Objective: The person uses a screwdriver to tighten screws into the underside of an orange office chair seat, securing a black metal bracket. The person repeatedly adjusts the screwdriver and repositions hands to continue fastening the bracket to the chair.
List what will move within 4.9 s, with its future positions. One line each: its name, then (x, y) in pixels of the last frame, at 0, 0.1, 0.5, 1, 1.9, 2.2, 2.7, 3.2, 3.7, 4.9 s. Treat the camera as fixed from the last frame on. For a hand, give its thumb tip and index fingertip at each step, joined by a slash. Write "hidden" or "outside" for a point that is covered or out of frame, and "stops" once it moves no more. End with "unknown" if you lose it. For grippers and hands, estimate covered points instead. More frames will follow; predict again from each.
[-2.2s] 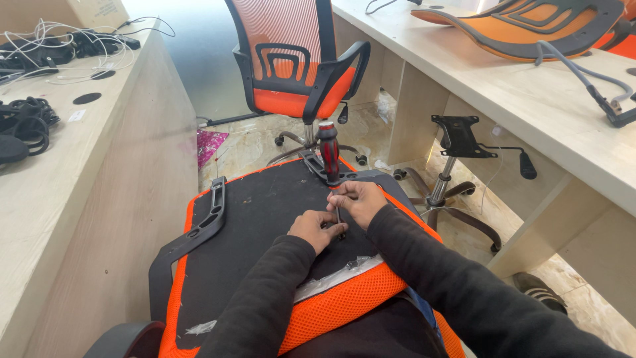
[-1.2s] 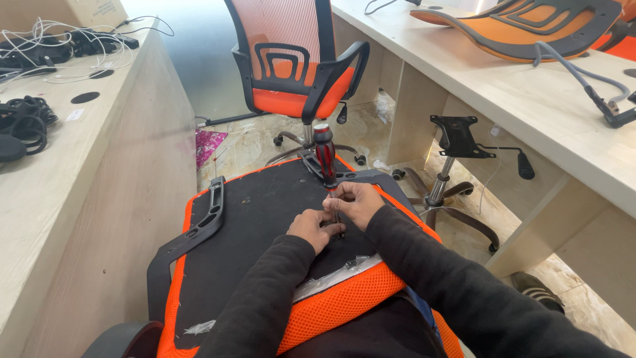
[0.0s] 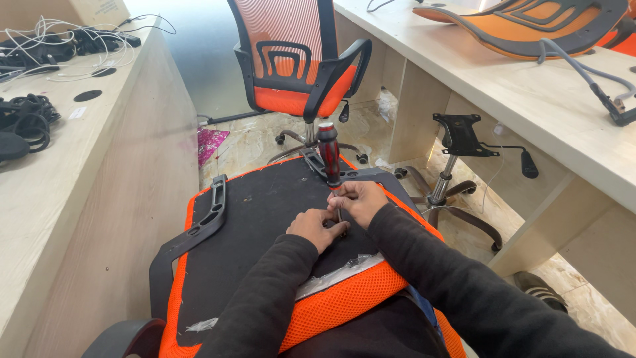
red and black screwdriver: (332, 168) (331, 169) (331, 170) (324, 173) (330, 171) (323, 173) (331, 170) (333, 171) (322, 177) (329, 174)

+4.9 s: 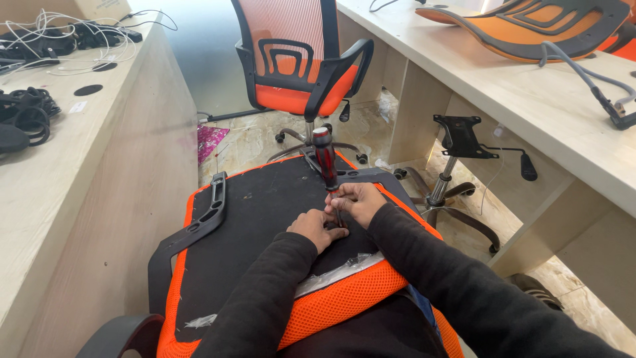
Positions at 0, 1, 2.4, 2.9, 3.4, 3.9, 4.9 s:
red and black screwdriver: (329, 173) (328, 172) (330, 172) (328, 174) (325, 174) (319, 176) (220, 212)
left hand: (346, 235)/(339, 229) (346, 231)/(337, 227) (345, 231)/(336, 226) (344, 231)/(338, 226) (344, 231)/(337, 226) (336, 236)/(332, 229) (229, 245)/(230, 236)
right hand: (333, 201)/(328, 200) (331, 203)/(333, 200) (332, 205)/(331, 203) (331, 188)/(319, 177) (329, 189)/(321, 184) (324, 191)/(316, 180) (230, 233)/(219, 221)

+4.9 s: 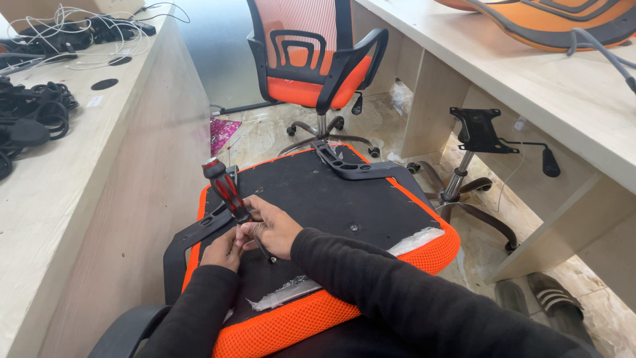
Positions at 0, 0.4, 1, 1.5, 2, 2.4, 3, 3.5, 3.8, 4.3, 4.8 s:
red and black screwdriver: (235, 204) (240, 202) (237, 202) (237, 201) (239, 199) (242, 199) (241, 198) (239, 199) (237, 200) (239, 196) (244, 195)
left hand: (243, 237)/(244, 228) (249, 249)/(249, 242) (255, 259)/(258, 248) (267, 251)/(271, 249) (275, 252)/(266, 251) (277, 257)/(264, 253) (280, 258)/(269, 255) (274, 251)/(268, 251) (277, 254)/(264, 250) (267, 246)/(265, 244) (273, 247)/(272, 246)
right hand: (245, 225)/(234, 212) (248, 222)/(239, 208) (243, 224)/(235, 210) (242, 207)/(232, 215) (249, 211)/(238, 210) (244, 212)/(238, 210) (246, 219)/(244, 204) (247, 218)/(248, 207) (246, 210)/(239, 210) (241, 215)/(237, 210) (246, 212)/(243, 206)

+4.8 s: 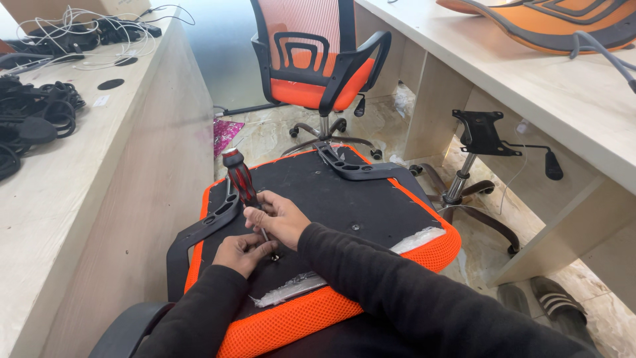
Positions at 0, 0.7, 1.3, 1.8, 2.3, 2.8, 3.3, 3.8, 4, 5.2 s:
left hand: (275, 247)/(275, 245) (274, 248)/(267, 243) (271, 247)/(262, 243) (272, 247)/(265, 244) (275, 249)/(265, 246) (274, 249)/(265, 246) (275, 251)/(269, 248) (278, 255)/(268, 254) (279, 253)/(276, 253) (283, 256)/(268, 255)

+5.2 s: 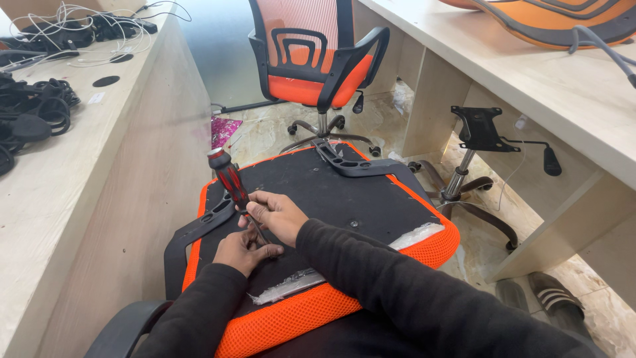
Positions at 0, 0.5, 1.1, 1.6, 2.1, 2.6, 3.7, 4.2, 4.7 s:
right hand: (246, 206)/(238, 207) (247, 212)/(244, 203) (248, 204)/(240, 206) (250, 205)/(242, 207) (250, 209)/(251, 201) (247, 211)/(242, 207) (243, 207)/(235, 206) (245, 205)/(236, 204) (248, 213)/(251, 202)

